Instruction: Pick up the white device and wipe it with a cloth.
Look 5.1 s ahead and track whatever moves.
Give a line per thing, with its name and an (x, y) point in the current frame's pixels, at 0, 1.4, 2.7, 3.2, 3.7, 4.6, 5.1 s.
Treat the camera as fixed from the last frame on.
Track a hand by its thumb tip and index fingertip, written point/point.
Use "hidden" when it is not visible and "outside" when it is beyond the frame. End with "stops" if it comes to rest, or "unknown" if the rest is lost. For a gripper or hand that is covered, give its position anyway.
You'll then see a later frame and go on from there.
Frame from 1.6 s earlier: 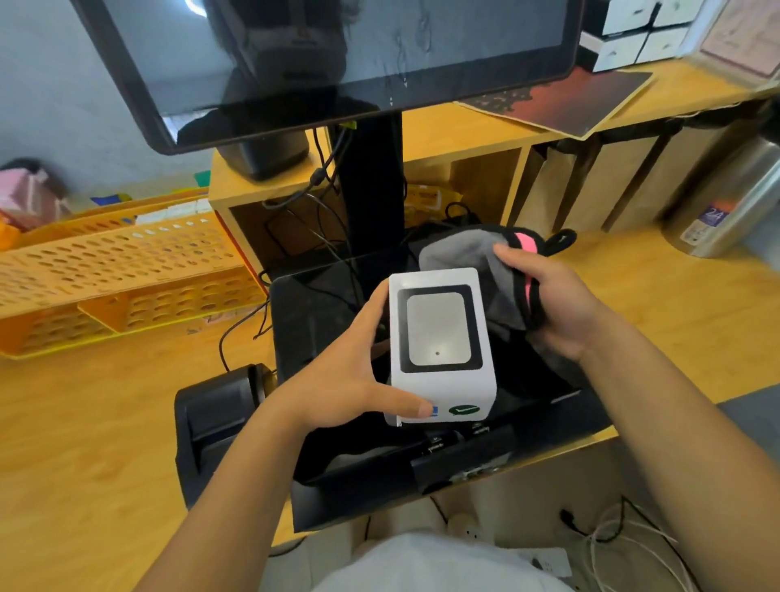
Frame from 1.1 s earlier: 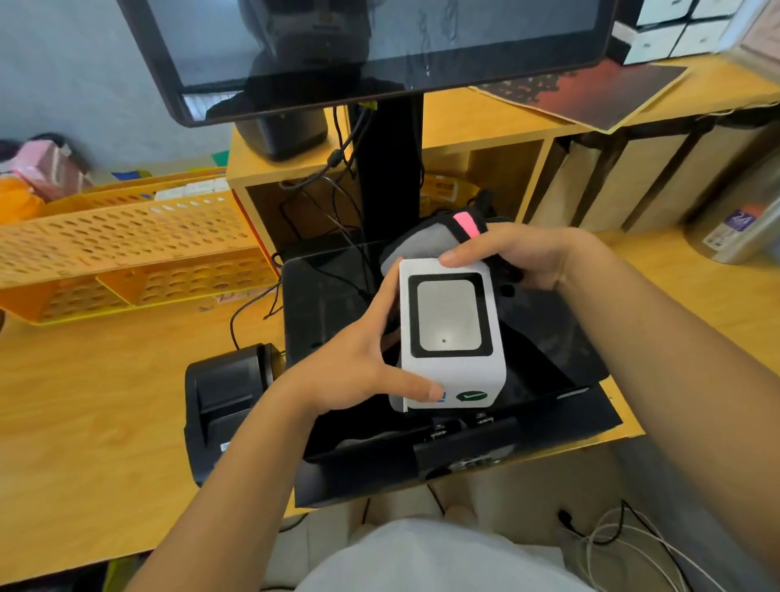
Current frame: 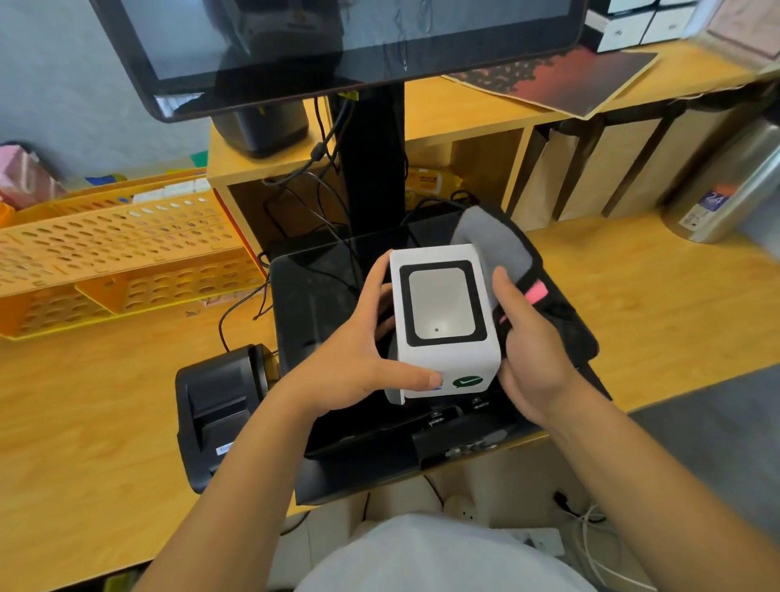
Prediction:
white payment scanner: (444, 320) (447, 358) (472, 295) (454, 288) (462, 250) (434, 263) (438, 252)
gray and pink cloth: (502, 256) (364, 251) (389, 224) (368, 238) (378, 267) (326, 244) (337, 261)
left hand: (439, 381)/(403, 246) (313, 213)/(386, 205) (421, 222)/(462, 241) (381, 228)/(442, 236) (394, 256)/(443, 251) (344, 238)/(402, 240) (339, 242)/(386, 248)
right hand: (497, 275)/(447, 273) (422, 233)/(405, 211) (482, 343)/(508, 198) (460, 351)/(483, 183) (451, 280)/(540, 140) (446, 317)/(448, 219) (445, 303)/(475, 201)

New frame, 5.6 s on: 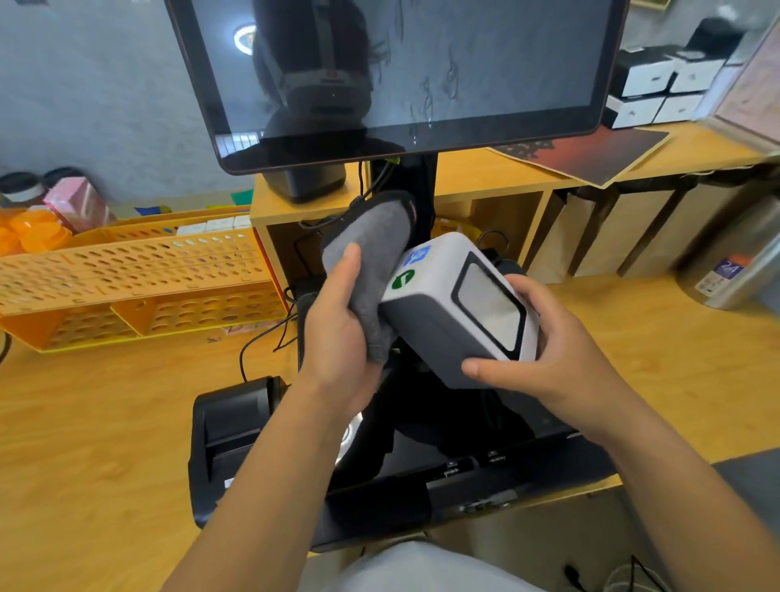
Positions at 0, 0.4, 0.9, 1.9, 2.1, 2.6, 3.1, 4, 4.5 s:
white payment scanner: (461, 310) (547, 255) (520, 284) (508, 291) (502, 304) (505, 297) (634, 264) outside outside
gray and pink cloth: (372, 262) (458, 268) (411, 271) (429, 247) (424, 251) (434, 258) (446, 280) (546, 302) (529, 281)
left hand: (347, 252)/(407, 258) (474, 290)/(496, 280) (419, 264)/(468, 295) (454, 269)/(478, 258) (450, 276)/(491, 272) (439, 254)/(495, 250) (396, 244)/(445, 239) (575, 268)/(560, 273) (543, 249)/(534, 253)
right hand: (466, 367)/(486, 279) (561, 271)/(521, 266) (574, 309)/(486, 294) (513, 325)/(473, 295) (499, 333)/(470, 300) (507, 333)/(480, 302) (655, 291)/(624, 264) outside/(757, 226) (769, 246)/outside

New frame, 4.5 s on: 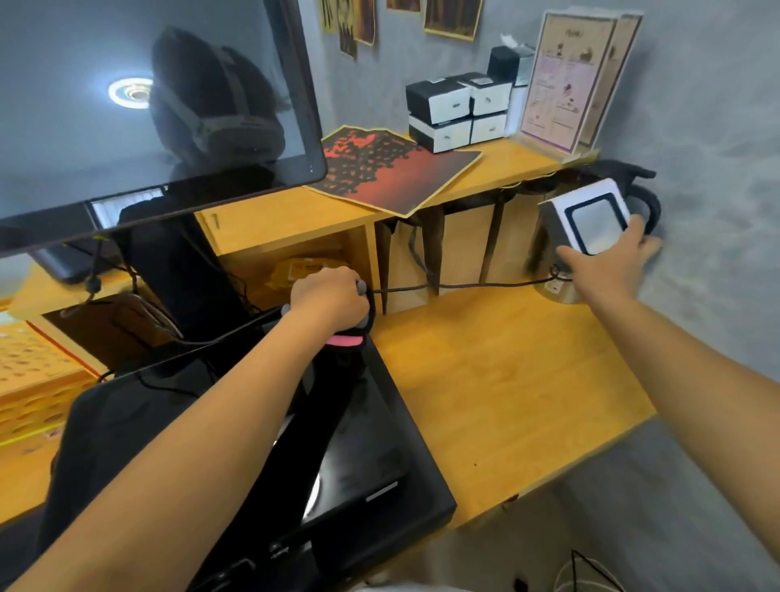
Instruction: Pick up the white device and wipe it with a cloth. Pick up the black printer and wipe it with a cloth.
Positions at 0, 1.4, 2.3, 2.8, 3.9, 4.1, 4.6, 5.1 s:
white payment scanner: (586, 222) (297, 210) (302, 203) stops
gray and pink cloth: (352, 321) (256, 340) (245, 350) (217, 357) outside (10, 512) outside outside
black receipt printer: (19, 543) (19, 543) (19, 543) (19, 543) (19, 543) (19, 543) outside outside
left hand: (357, 287)/(353, 291) (249, 299)/(253, 294) (233, 311)/(235, 300) (177, 327)/(205, 317) outside outside outside outside
right hand: (557, 250)/(623, 221) (290, 189)/(323, 176) (281, 209)/(319, 172) (234, 265)/(206, 317) outside outside/(24, 486) outside outside/(9, 505)

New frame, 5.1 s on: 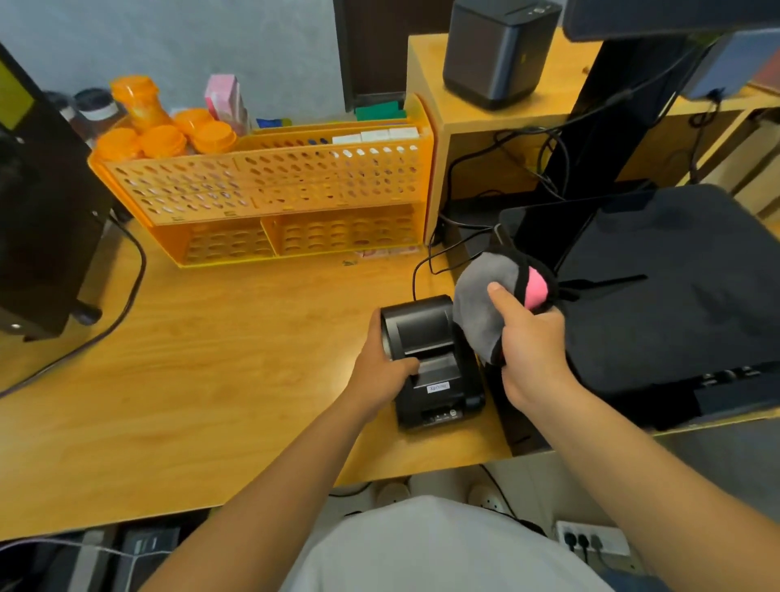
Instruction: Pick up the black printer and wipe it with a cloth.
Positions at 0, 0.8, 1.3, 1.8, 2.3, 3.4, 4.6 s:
gray and pink cloth: (500, 299) (377, 298) (337, 334) (337, 320) (346, 333) (353, 317) (386, 350)
black receipt printer: (431, 361) (355, 365) stops
left hand: (417, 365)/(386, 304) (362, 370)/(322, 314) (364, 373)/(325, 313) (363, 371)/(323, 318) stops
right hand: (493, 285)/(504, 282) (365, 318)/(363, 286) (317, 313)/(326, 296) (310, 292)/(335, 314) (352, 305)/(354, 300) (340, 307)/(356, 296) (384, 360)/(402, 322)

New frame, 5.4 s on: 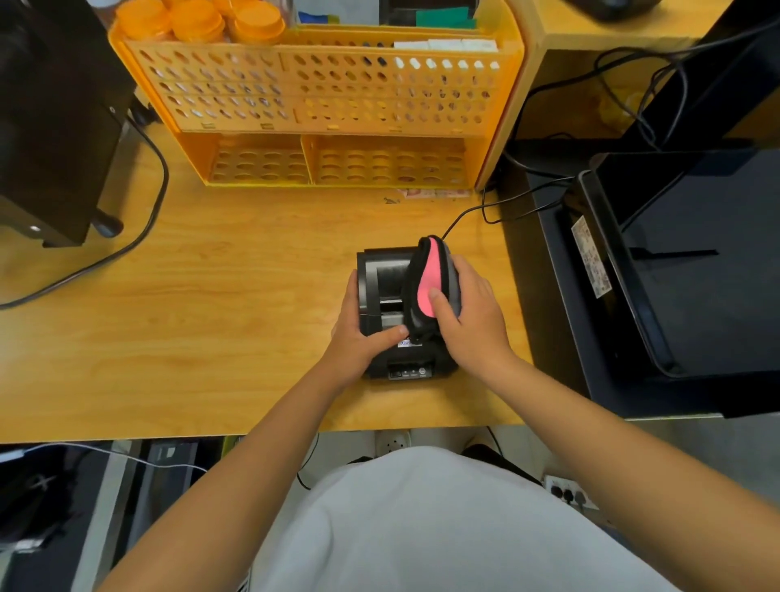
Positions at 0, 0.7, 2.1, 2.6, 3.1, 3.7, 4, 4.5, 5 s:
gray and pink cloth: (433, 287) (378, 275) (414, 320) (432, 331) (431, 326) (432, 332) (428, 331) (421, 347) (436, 338)
left hand: (412, 328)/(372, 263) (417, 329)/(368, 261) (396, 356)/(377, 274) (406, 362)/(380, 291) (378, 317)/(344, 292) (392, 255)/(379, 242) stops
right hand: (433, 290)/(443, 257) (353, 250)/(352, 241) (391, 343)/(389, 301) (393, 352)/(399, 311) (386, 361)/(395, 314) (392, 344)/(420, 309) (370, 347)/(399, 309) (372, 361)/(391, 328) (372, 345)/(383, 310)

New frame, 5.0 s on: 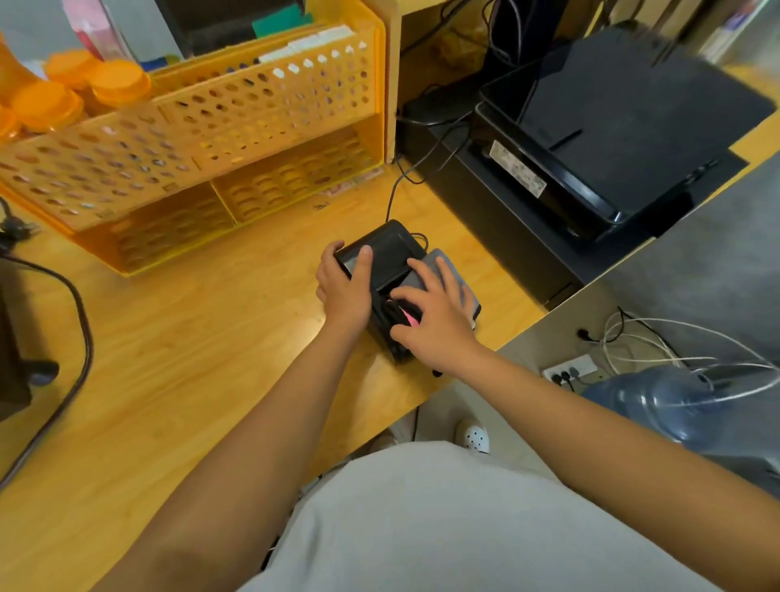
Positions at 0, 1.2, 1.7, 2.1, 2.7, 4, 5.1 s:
gray and pink cloth: (439, 293) (482, 287) (481, 273) (471, 257) (477, 248) (429, 228) (485, 251)
black receipt printer: (388, 283) (395, 288) (394, 290) (391, 261) (386, 257) (378, 216) (361, 243)
left hand: (364, 247)/(344, 242) (394, 288)/(323, 255) (375, 302)/(330, 258) (360, 251)/(357, 251) (369, 241)/(374, 250) (355, 210)/(385, 217) (313, 223)/(359, 222)
right hand: (390, 329)/(382, 295) (496, 259)/(483, 239) (483, 254)/(476, 249) (459, 244)/(436, 236) (459, 246)/(442, 227) (427, 284)/(392, 226) (486, 262)/(452, 264)

